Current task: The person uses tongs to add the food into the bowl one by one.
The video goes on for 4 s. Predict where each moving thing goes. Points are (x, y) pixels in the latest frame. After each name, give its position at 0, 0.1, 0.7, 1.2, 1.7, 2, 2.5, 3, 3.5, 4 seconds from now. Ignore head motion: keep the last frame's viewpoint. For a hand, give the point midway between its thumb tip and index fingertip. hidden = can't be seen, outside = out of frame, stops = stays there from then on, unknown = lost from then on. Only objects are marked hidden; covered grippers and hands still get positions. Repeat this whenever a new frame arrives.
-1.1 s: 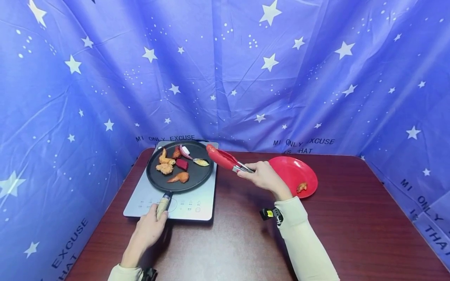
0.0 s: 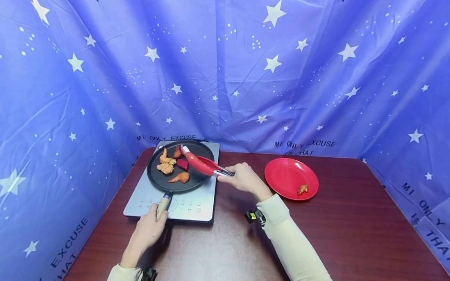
red and steel tongs: (213, 169) (212, 170) (205, 169) (202, 167) (201, 165) (200, 164) (200, 161) stops
red sausage: (195, 160) (194, 160) (186, 163) (185, 161) (185, 158) (184, 156) (184, 154) stops
right hand: (227, 180) (226, 180) (218, 179) (216, 178) (215, 174) (214, 174) (211, 170) (213, 169) (212, 168) (209, 167)

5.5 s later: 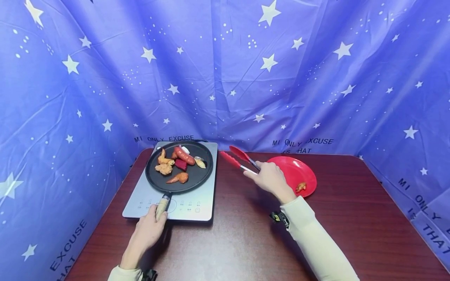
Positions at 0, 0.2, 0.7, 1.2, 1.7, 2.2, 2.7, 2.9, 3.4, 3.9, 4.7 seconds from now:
red and steel tongs: (243, 163) (253, 166) (277, 177) (294, 182) (301, 187) (314, 192) (318, 196) (320, 196) (314, 194) (312, 193) (308, 188)
small brown chicken piece: (301, 187) (301, 187) (301, 187) (301, 187) (301, 187) (301, 187) (301, 187) (301, 187) (298, 184) (297, 182) (293, 177)
right hand: (255, 173) (265, 177) (287, 184) (304, 190) (311, 195) (327, 201) (332, 208) (334, 209) (327, 207) (323, 205) (317, 198)

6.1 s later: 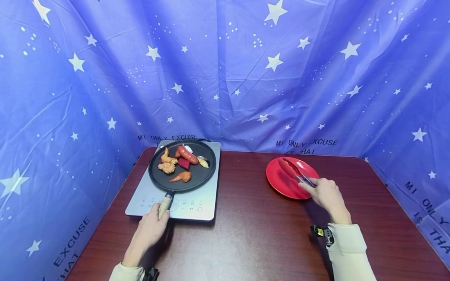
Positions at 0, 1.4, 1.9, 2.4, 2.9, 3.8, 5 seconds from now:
red and steel tongs: (300, 176) (282, 171) (272, 170) (264, 171) (256, 171) (241, 174) (214, 173)
small brown chicken piece: (287, 165) (266, 158) hidden hidden hidden hidden hidden
right hand: (309, 183) (290, 181) (280, 182) (273, 183) (264, 183) (250, 186) (226, 183)

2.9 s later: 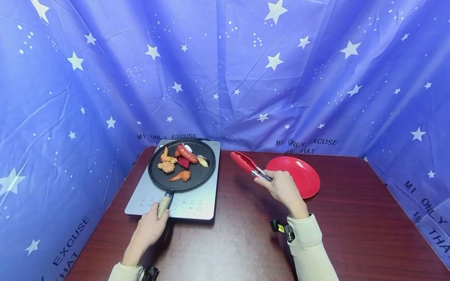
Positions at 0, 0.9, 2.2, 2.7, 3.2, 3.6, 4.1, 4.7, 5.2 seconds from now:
red and steel tongs: (255, 171) (241, 174) (214, 172) (206, 170) (200, 170) (197, 169) (194, 168) (192, 166) (190, 165)
right hand: (264, 182) (249, 185) (226, 183) (218, 180) (212, 178) (209, 179) (207, 177) (203, 175) (200, 173)

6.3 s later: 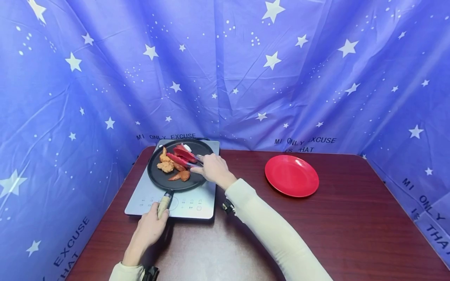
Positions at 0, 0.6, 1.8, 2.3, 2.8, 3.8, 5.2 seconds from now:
red and steel tongs: (189, 160) (215, 158) (275, 165) (296, 174) (307, 186) (305, 193) (305, 193)
right hand: (199, 164) (227, 167) (284, 172) (307, 181) (317, 195) (315, 204) (313, 208)

